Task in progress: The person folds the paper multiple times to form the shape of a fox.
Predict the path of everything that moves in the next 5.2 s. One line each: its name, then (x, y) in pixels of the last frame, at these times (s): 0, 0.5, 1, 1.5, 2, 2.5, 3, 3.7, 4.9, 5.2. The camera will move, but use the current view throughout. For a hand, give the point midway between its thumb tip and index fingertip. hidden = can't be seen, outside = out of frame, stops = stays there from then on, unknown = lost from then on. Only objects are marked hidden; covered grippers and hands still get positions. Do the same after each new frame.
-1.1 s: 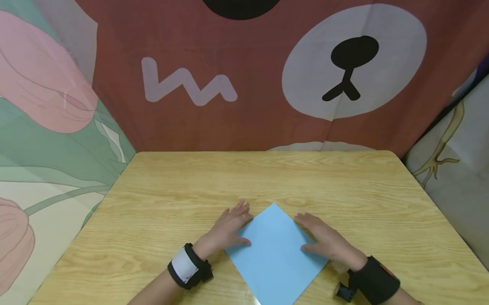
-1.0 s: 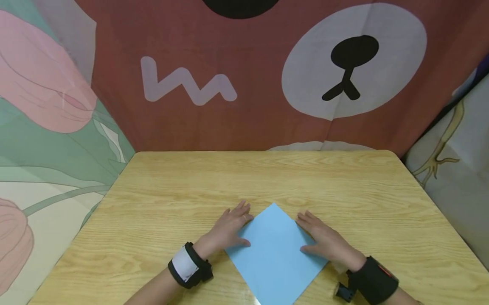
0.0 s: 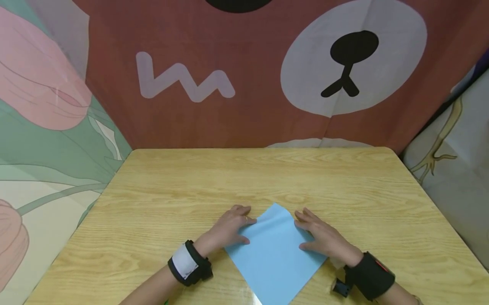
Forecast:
light blue origami paper: (275, 251) (275, 250) (275, 250) (274, 250) (274, 250) (274, 252) (275, 262) (274, 263) (274, 249) (274, 253)
left hand: (255, 233) (256, 231) (252, 230) (252, 233) (249, 237) (247, 238) (246, 240) (241, 242) (238, 230) (234, 231)
right hand: (300, 235) (299, 235) (299, 236) (297, 237) (298, 228) (299, 237) (296, 243) (295, 246) (302, 235) (303, 241)

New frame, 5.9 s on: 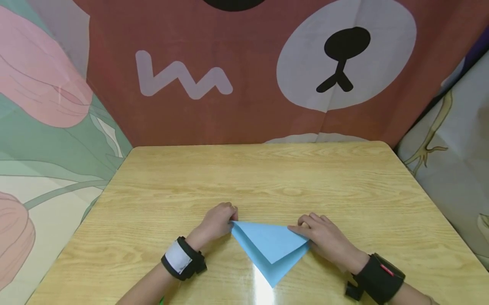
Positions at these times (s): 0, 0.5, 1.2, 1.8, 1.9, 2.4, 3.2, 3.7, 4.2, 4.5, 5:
light blue origami paper: (272, 247) (273, 244) (275, 244) (277, 243) (277, 243) (275, 244) (274, 246) (274, 246) (274, 244) (274, 243) (277, 237)
left hand: (234, 224) (239, 223) (239, 224) (246, 228) (246, 229) (245, 227) (248, 223) (248, 225) (252, 272) (259, 289) (262, 275)
right hand: (300, 233) (300, 231) (306, 227) (307, 226) (307, 227) (304, 228) (301, 233) (300, 233) (300, 232) stops

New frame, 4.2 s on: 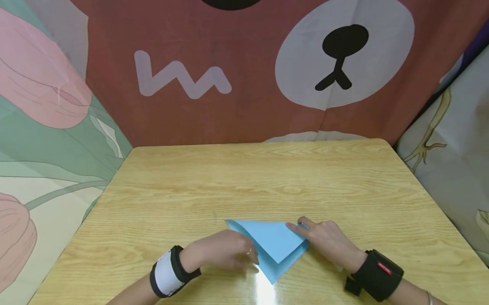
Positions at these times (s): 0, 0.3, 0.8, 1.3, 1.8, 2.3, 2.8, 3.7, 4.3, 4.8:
light blue origami paper: (274, 242) (274, 242) (277, 235) (274, 228) stops
left hand: (253, 270) (259, 287) (262, 273) (264, 264) stops

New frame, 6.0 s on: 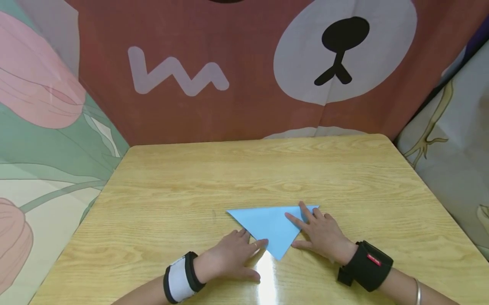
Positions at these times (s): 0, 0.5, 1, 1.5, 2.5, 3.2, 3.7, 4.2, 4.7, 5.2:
left hand: (265, 262) (265, 263) (276, 245) (288, 231) unknown

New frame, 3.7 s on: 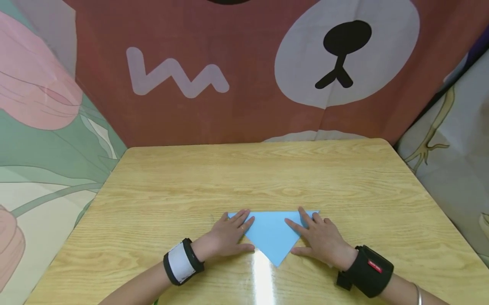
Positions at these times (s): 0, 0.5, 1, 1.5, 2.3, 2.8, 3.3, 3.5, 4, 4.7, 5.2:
right hand: (290, 236) (291, 236) (291, 236) (291, 236) (291, 236) (291, 236) (282, 231) (273, 235) (271, 236) (281, 236) (287, 235)

